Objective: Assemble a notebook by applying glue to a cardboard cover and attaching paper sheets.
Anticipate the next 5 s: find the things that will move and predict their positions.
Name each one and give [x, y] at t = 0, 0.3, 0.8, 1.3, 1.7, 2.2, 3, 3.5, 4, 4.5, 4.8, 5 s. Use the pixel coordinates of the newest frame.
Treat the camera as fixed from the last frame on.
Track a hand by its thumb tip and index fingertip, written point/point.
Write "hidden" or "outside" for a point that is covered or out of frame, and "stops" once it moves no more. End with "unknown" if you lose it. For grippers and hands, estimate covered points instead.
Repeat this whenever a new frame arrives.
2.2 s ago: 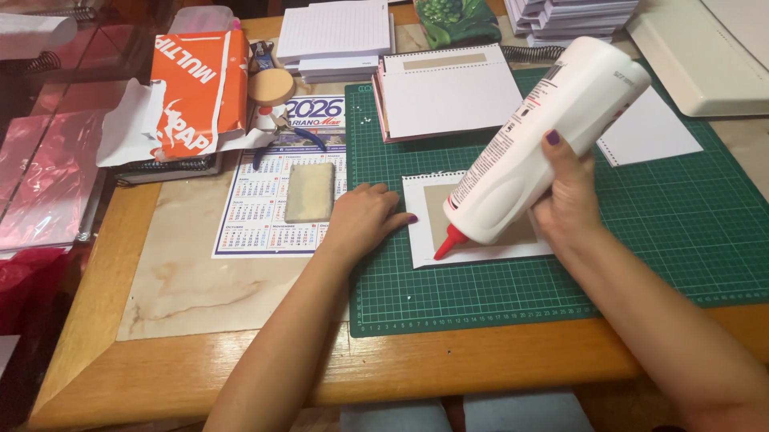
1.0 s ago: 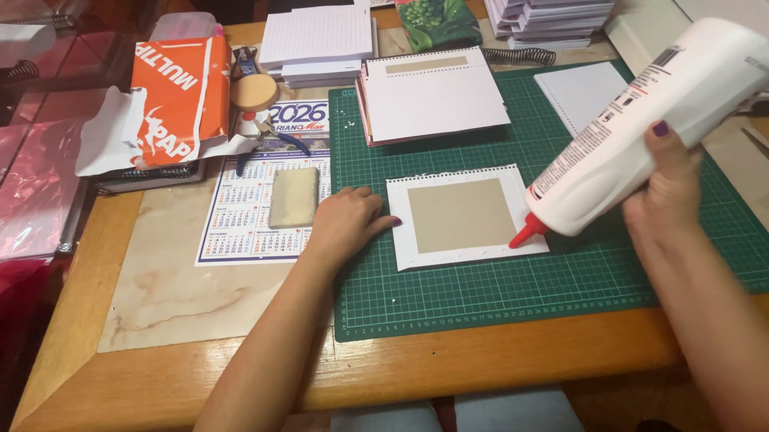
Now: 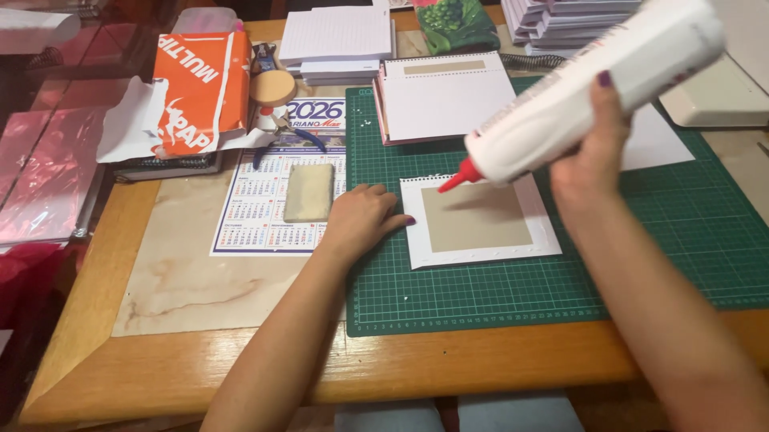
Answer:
white glue bottle with red nozzle: [591, 91] [526, 89] [517, 96] [516, 112] [514, 126] [520, 130] [471, 128] [358, 126] [309, 80] [353, 76] stops
left hand: [413, 221]/[382, 218] [409, 223]/[383, 220] [408, 224]/[383, 219] [405, 223]/[384, 221] [404, 223]/[385, 221] [403, 221]/[386, 220] [435, 186]/[410, 105] [400, 154]/[311, 84] [337, 74]/[266, 35] [376, 78]/[322, 43] [369, 109]/[297, 68] [397, 182]/[346, 134]
right hand: [599, 85]/[613, 71] [527, 81]/[555, 63] [516, 87]/[547, 69] [511, 90]/[540, 83] [509, 104]/[529, 100] [515, 106]/[534, 99] [507, 72]/[479, 99] [415, 89]/[361, 120] [465, 120]/[434, 114] [536, 127]/[513, 122] [544, 144]/[522, 137] [543, 149]/[525, 139]

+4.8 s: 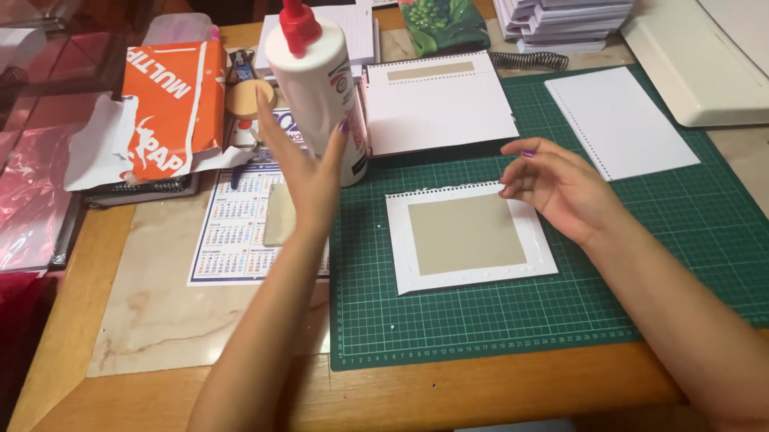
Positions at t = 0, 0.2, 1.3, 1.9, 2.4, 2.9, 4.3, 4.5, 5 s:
white-bordered cardboard notebook cover: [467, 235] [467, 235] [472, 224] [473, 225] [468, 181] [460, 185] [457, 225] stops
left hand: [339, 127]/[255, 88] [372, 205]/[315, 157] [381, 229]/[359, 197] [368, 226]/[357, 198] [418, 210]/[411, 185] [427, 189]/[393, 163] [426, 211]/[403, 187] stops
right hand: [530, 157]/[508, 148] [530, 161]/[512, 149] [568, 187]/[556, 169] [552, 200]/[545, 170] [560, 199]/[576, 159] [593, 196]/[602, 151] unknown

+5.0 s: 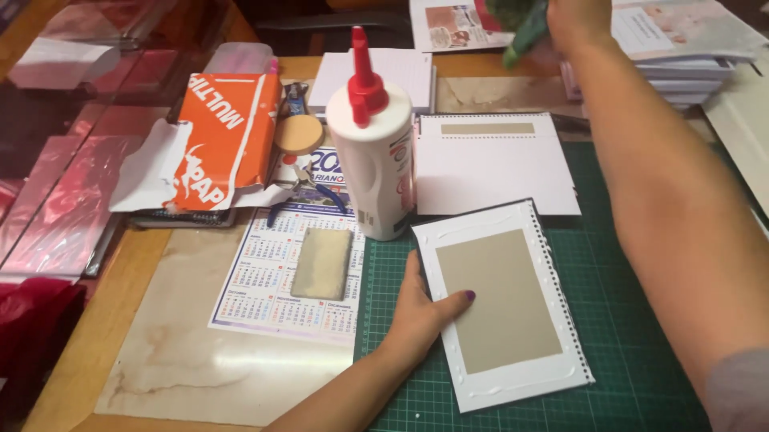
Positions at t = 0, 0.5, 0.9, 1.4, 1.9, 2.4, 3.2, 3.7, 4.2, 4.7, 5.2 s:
green and pink grape-print cloth: hidden [701, 59] [738, 269] [715, 298] [705, 302] stops
left hand: [470, 293]/[446, 255] [467, 295]/[441, 257] [466, 300]/[436, 255] [463, 301]/[435, 257] [463, 301]/[435, 256] [464, 302]/[436, 255] [460, 301]/[434, 256] stops

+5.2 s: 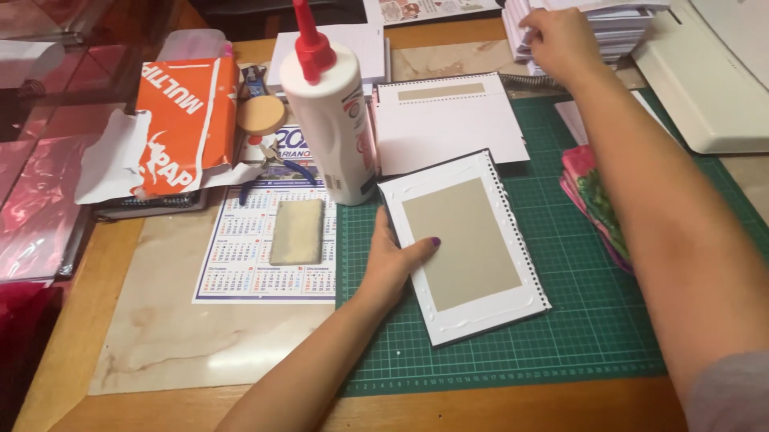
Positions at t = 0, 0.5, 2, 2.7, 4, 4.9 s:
left hand: [434, 239]/[409, 206] [426, 237]/[406, 194] [436, 249]/[416, 193] [435, 244]/[410, 189] stops
right hand: [537, 35]/[521, 23] [535, 186]/[512, 157] [540, 210]/[513, 171] [543, 258]/[512, 215] [541, 262]/[510, 223] [541, 311]/[490, 265]

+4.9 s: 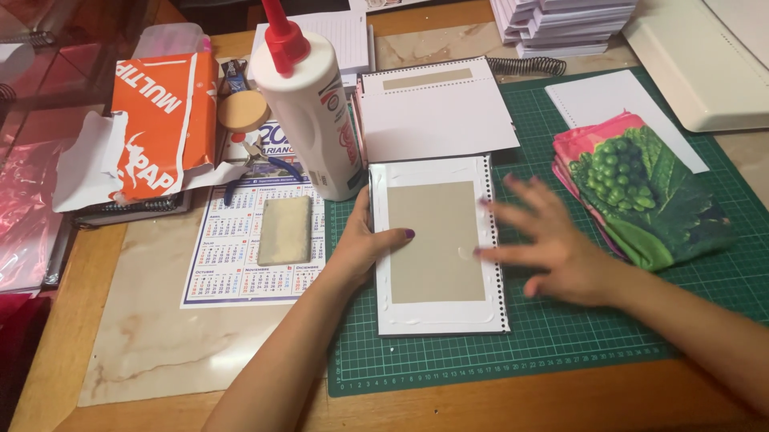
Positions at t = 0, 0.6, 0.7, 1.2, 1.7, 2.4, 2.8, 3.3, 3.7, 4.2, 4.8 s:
right hand: [528, 305]/[477, 259] [533, 279]/[496, 237] [535, 283]/[495, 242] [548, 311]/[501, 273] [557, 342]/[505, 300] [604, 254]/[524, 240] [526, 169]/[478, 156] [508, 189]/[471, 172] [523, 239]/[481, 219] [541, 311]/[493, 276] [548, 352]/[504, 296]

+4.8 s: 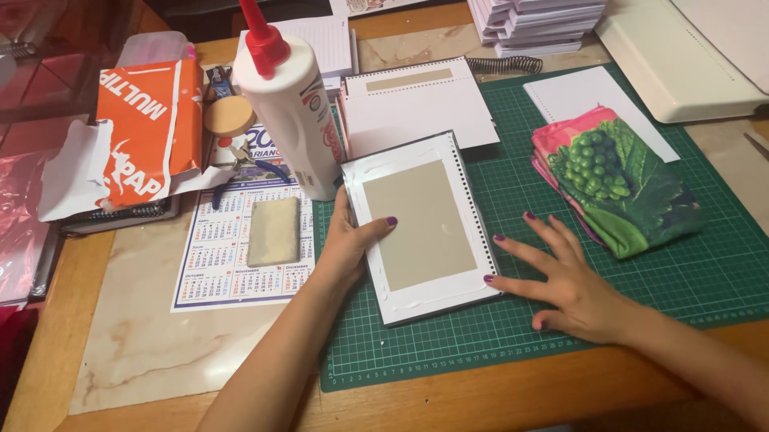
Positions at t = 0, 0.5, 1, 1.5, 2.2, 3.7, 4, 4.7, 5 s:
white-bordered cardboard notebook cover: [421, 226] [422, 224] [422, 225] [423, 226] [426, 227] [447, 232] [447, 229] stops
left hand: [400, 222]/[369, 175] [391, 220]/[367, 181] [392, 222]/[372, 182] [394, 222]/[370, 180] [396, 221]/[375, 181] [430, 230]/[386, 186] [429, 233]/[387, 190] [424, 224]/[386, 189] [423, 223]/[380, 183]
right hand: [532, 337]/[490, 286] [527, 328]/[488, 276] [543, 350]/[496, 297] [532, 310]/[493, 259] [512, 238]/[476, 200] [433, 214]/[423, 167] [443, 200]/[445, 158] [396, 233]/[387, 185] [384, 249]/[371, 195]

